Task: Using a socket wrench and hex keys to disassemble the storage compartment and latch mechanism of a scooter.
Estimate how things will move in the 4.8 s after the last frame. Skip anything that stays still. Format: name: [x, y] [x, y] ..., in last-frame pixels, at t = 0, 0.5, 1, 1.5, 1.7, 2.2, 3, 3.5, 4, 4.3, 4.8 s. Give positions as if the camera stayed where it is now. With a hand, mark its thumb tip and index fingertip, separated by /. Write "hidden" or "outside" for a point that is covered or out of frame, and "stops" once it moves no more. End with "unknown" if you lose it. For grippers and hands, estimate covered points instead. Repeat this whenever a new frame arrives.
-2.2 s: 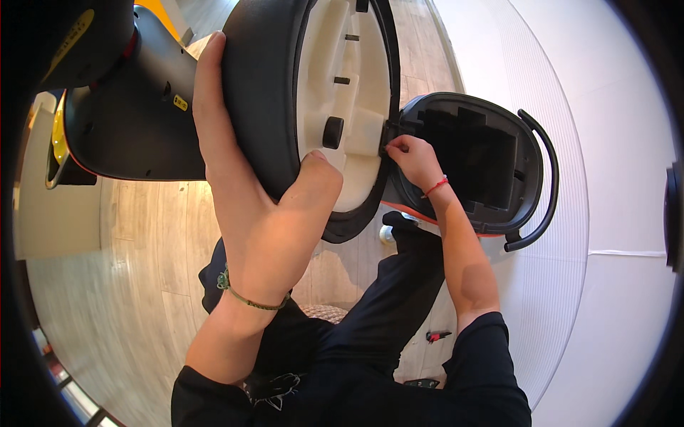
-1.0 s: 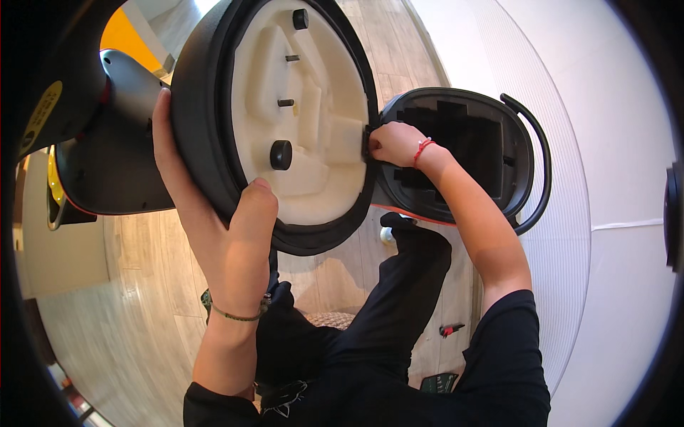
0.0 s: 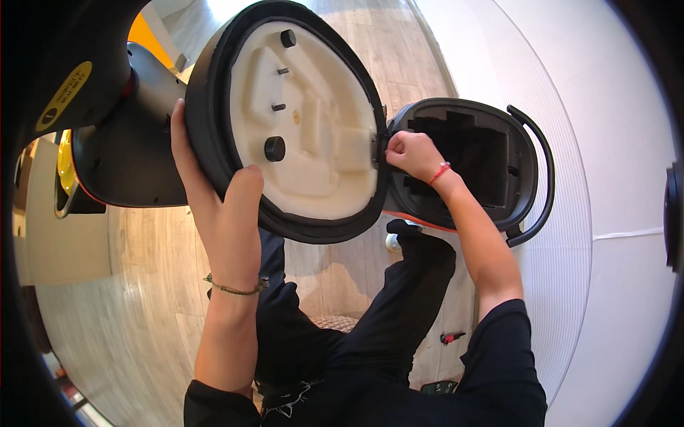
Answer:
black scooter seat with white underside: [291, 122] [290, 126] [278, 193] [339, 299] [348, 317] [433, 341] [436, 320] [442, 324] [465, 352] [450, 348] [479, 301]
left hand: [248, 171]/[193, 103] [234, 179]/[181, 119] [186, 233]/[158, 176] [240, 332]/[221, 287] [248, 353]/[236, 313] [304, 360]/[297, 314] [337, 323]/[318, 281] [393, 316]/[381, 262] [349, 325]/[356, 304] [314, 296]/[317, 278] [301, 297]/[308, 276]
right hand: [389, 151]/[392, 150] [387, 209]/[367, 221] [322, 249]/[327, 264] [373, 329]/[381, 342] [392, 355]/[395, 365] [434, 384]/[432, 386] [437, 374]/[431, 366] [448, 387]/[439, 374] [452, 386]/[445, 390] [432, 383]/[428, 388] [449, 326]/[444, 332]

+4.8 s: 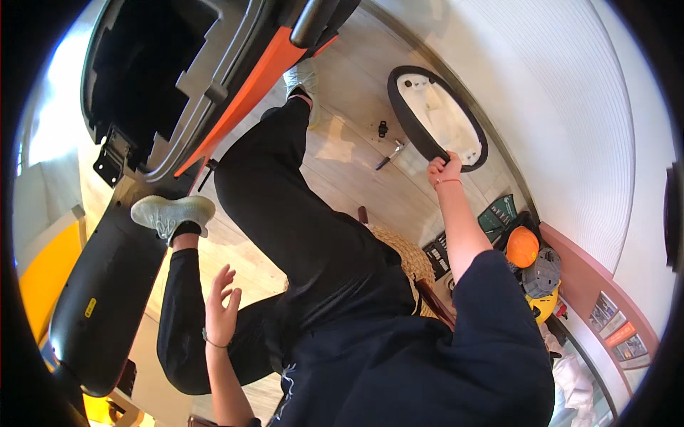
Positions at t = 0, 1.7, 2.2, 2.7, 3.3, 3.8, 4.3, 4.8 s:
black scooter seat with white underside: [438, 117] [429, 132] [427, 124] stops
ratchet socket wrench: [391, 155] hidden [379, 180] [366, 158] [221, 304] [219, 212] [246, 197] [260, 185]
black metal seat hinge bracket: [111, 163] [111, 163] [111, 163] [111, 163] [111, 163] [119, 172] [134, 179] [131, 179]
left hand: [236, 293]/[226, 270] [246, 294]/[247, 289] [238, 286]/[241, 281] [248, 253]/[250, 238] [220, 306]/[200, 274] [118, 174]/[119, 177] [142, 199]/[144, 192] [134, 194]/[144, 196]
right hand: [445, 149]/[444, 162] [374, 170]/[380, 169] [386, 181]/[381, 178] [363, 176]/[363, 170] [255, 294]/[244, 278] [244, 224]/[239, 213] [267, 215]/[264, 205] [275, 206]/[278, 195]

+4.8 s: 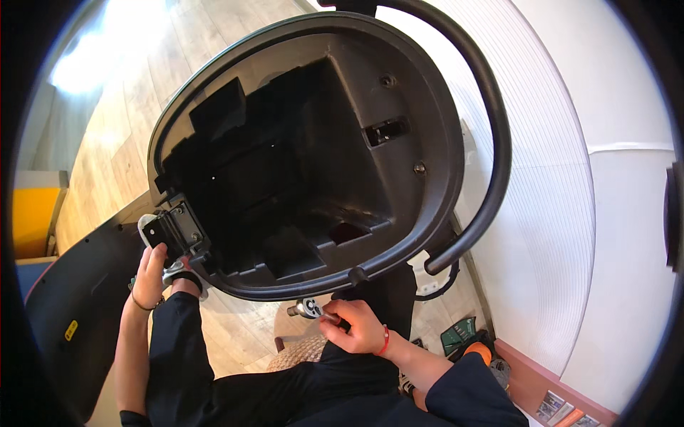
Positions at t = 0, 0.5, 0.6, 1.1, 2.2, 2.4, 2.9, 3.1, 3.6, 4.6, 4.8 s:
ratchet socket wrench: [323, 315] [378, 329] [388, 324] [390, 321] [375, 357] [386, 365] [396, 354] [388, 348] [412, 339] [420, 336] [420, 335]
black metal seat hinge bracket: [161, 232] [165, 221] [172, 223] [165, 226] [180, 225] stops
left hand: [159, 247]/[167, 251] [165, 238]/[173, 228] [170, 229]/[189, 230] [177, 233]/[188, 246] [317, 256]/[318, 249] [316, 255]/[317, 248] [303, 272]/[294, 264] [304, 275]/[289, 269] [324, 275]/[304, 264] [391, 168]/[390, 163] [391, 168]/[392, 161]
right hand: [322, 327]/[324, 318] [376, 322]/[380, 319] [391, 319]/[393, 314] [400, 316]/[398, 309] [388, 341]/[386, 335] [394, 350]/[395, 344] [385, 328]/[387, 325] [366, 324]/[371, 322] [366, 329]/[373, 323] [367, 333]/[373, 330] [365, 332]/[371, 328]

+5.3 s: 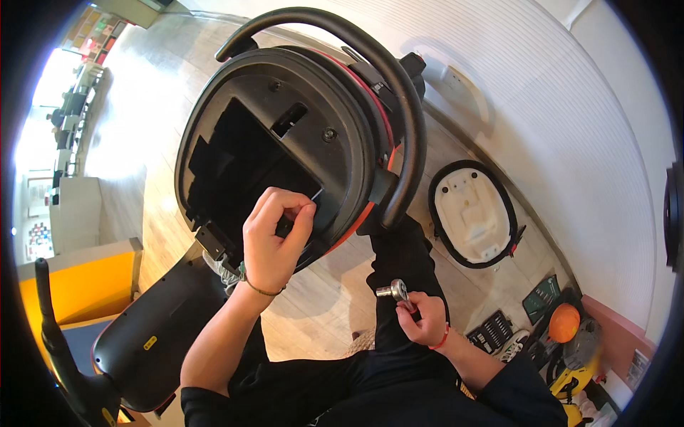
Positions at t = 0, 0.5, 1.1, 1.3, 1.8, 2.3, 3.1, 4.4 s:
black scooter seat with white underside: [472, 213] [472, 213] [472, 213] [472, 213] [472, 213] [477, 207] [445, 177] [424, 185]
ratchet socket wrench: [406, 302] [457, 273] [424, 248] [428, 248] stops
left hand: [307, 209]/[304, 206] [273, 197]/[269, 177] [243, 213]/[235, 192] [246, 207]/[241, 186] [241, 189]/[239, 172] [265, 186]/[264, 167] [241, 204]/[233, 178] [221, 227]/[188, 205]
right hand: [398, 311]/[402, 303] [440, 280]/[438, 285] [412, 254]/[409, 260] [419, 257]/[418, 261] [477, 265]/[467, 262] [476, 248]/[475, 251] [463, 217]/[458, 219] [493, 244]/[495, 248]

